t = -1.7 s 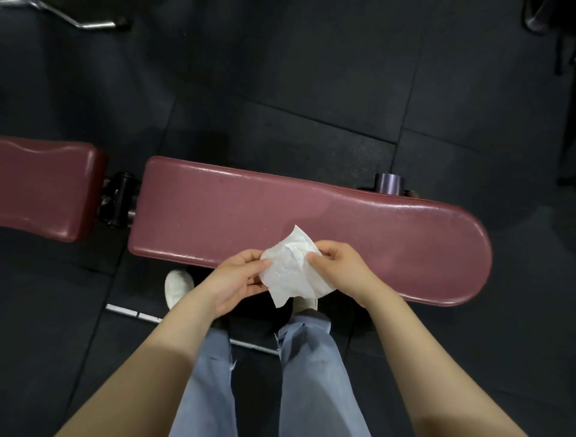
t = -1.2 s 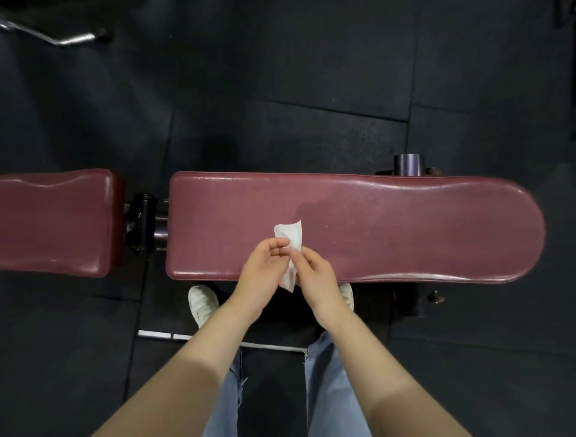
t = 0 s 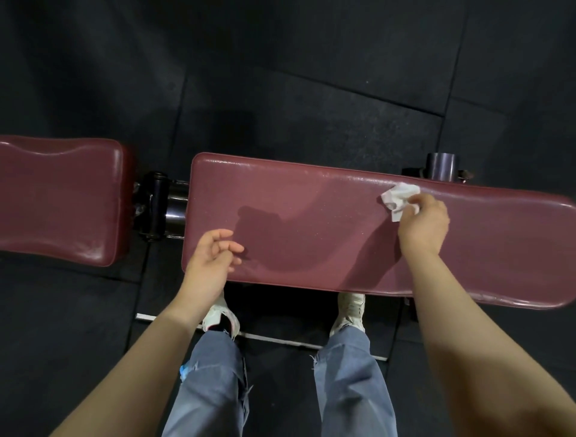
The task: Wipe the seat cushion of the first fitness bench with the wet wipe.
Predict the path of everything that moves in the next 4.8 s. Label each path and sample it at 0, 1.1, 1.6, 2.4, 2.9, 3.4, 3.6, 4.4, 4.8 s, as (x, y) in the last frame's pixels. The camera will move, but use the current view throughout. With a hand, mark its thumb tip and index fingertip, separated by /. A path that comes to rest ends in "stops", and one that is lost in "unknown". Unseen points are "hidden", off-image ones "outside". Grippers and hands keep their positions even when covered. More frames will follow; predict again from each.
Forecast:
white wet wipe: (400, 200) (343, 179) (395, 209) (423, 245) (292, 225) (191, 243) (259, 240) (254, 240) (326, 252)
left hand: (225, 255)/(233, 234) (186, 248)/(192, 225) (186, 264)/(174, 238) (191, 289)/(199, 266) (188, 292)/(191, 262) (189, 296)/(202, 272) (193, 296)/(197, 274) (175, 274)/(183, 267) (160, 272)/(180, 268)
right hand: (417, 209)/(413, 201) (334, 191)/(334, 188) (386, 229)/(380, 220) (404, 254)/(406, 258) (297, 254)/(295, 252) (198, 270)/(192, 260) (270, 269)/(268, 264) (263, 270)/(259, 265) (320, 265)/(310, 267)

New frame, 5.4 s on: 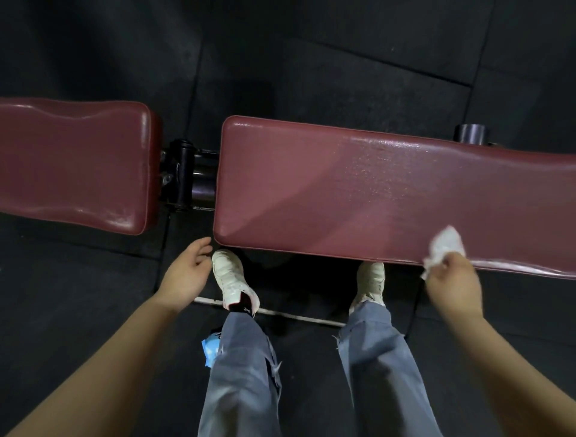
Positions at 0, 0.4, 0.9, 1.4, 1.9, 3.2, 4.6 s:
white wet wipe: (445, 248) (321, 248) (246, 225) (431, 236) (403, 168) (365, 252) (368, 147)
left hand: (208, 258)/(211, 238) (206, 257)/(213, 235) (194, 249)/(200, 240) (215, 244)/(218, 235) (215, 243)/(228, 233) (245, 248)/(214, 217) (236, 245)/(214, 216)
right hand: (435, 272)/(434, 275) (308, 260)/(305, 259) (256, 251)/(244, 242) (452, 248)/(448, 248) (419, 184)/(422, 183) (392, 261)/(378, 247) (381, 143)/(371, 143)

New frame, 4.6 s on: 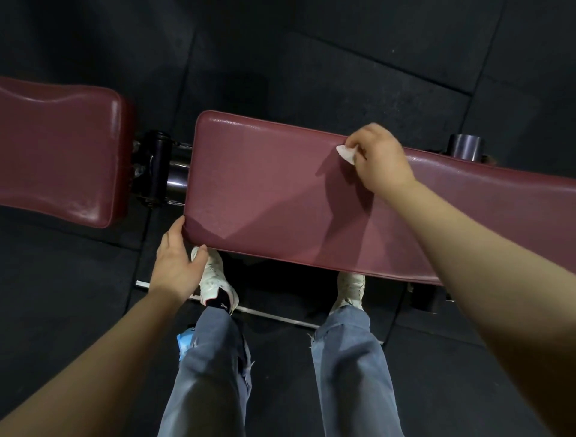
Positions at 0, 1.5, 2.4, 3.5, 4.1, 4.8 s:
white wet wipe: (347, 154) (327, 157) hidden (255, 173) (232, 161) (189, 230)
left hand: (204, 246)/(182, 215) (199, 240)/(183, 216) (188, 239)/(180, 215) (183, 246)/(178, 216) (172, 247)/(178, 219) (166, 235)/(183, 222)
right hand: (360, 151)/(351, 149) (338, 154)/(326, 154) (279, 221)/(278, 224) (260, 170)/(252, 172) (245, 165)/(237, 164) (205, 227)/(206, 231)

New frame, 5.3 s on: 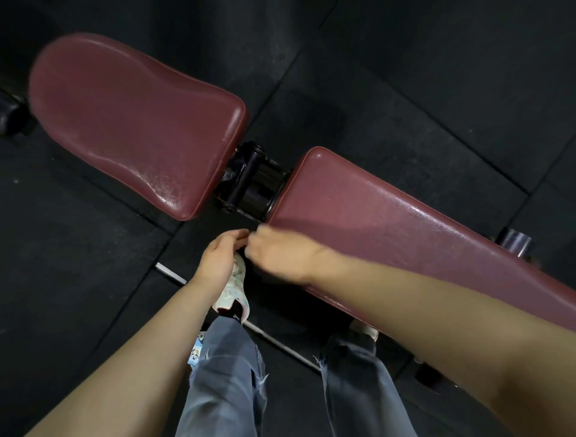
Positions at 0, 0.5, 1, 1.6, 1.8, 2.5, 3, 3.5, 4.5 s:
white wet wipe: (299, 195) (330, 137) (299, 172) (240, 236) (195, 207) outside outside (79, 107) (209, 86)
left hand: (233, 237)/(250, 232) (231, 249)/(249, 241) (220, 245)/(237, 238) (201, 237)/(212, 207) (193, 204)/(206, 174) outside outside outside (15, 71)/(30, 55)
right hand: (268, 254)/(266, 255) (344, 159)/(327, 149) (245, 250)/(237, 239) (248, 223)/(250, 220) (209, 191)/(215, 195) outside/(17, 154) outside (86, 101)/(85, 103) (189, 80)/(198, 93)

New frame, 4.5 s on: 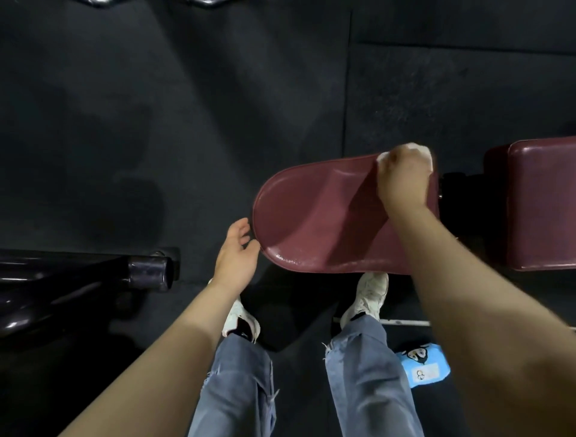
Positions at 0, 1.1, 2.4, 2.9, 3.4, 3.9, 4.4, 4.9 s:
white wet wipe: (409, 153) (306, 177) (274, 204) (272, 208) (351, 204) (426, 205) (368, 226) (289, 239)
left hand: (255, 238)/(245, 218) (250, 239)/(244, 219) (256, 258)/(254, 223) (251, 259)/(257, 225) (253, 260)/(259, 225) (250, 265)/(256, 233) (246, 254)/(256, 234) (247, 254)/(254, 233)
right hand: (389, 159)/(391, 164) (319, 189)/(311, 183) (278, 235)/(272, 224) (277, 234)/(271, 222) (342, 230)/(339, 223) (421, 230)/(414, 225) (373, 251)/(363, 248) (299, 270)/(287, 257)

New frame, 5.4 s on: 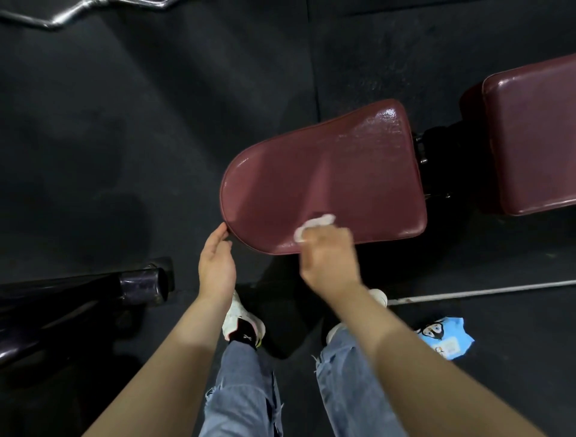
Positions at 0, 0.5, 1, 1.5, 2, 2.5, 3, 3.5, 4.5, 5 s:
white wet wipe: (314, 226) (384, 230) (321, 234) (257, 251) (220, 179) (237, 173) (258, 146) (280, 124) (305, 195) (330, 196)
left hand: (224, 245)/(227, 222) (224, 248)/(228, 222) (223, 247)/(228, 222) (216, 255)/(226, 227) (214, 255)/(221, 229) (227, 251)/(212, 215) (234, 248)/(222, 209) (237, 252)/(227, 211) (281, 242)/(279, 199) (303, 234)/(302, 190)
right hand: (318, 262)/(308, 248) (412, 241)/(403, 235) (332, 256)/(324, 253) (271, 254)/(257, 243) (234, 178)/(229, 174) (256, 178)/(246, 178) (274, 155)/(265, 152) (296, 127)/(290, 127) (322, 191)/(316, 196) (348, 193)/(340, 196)

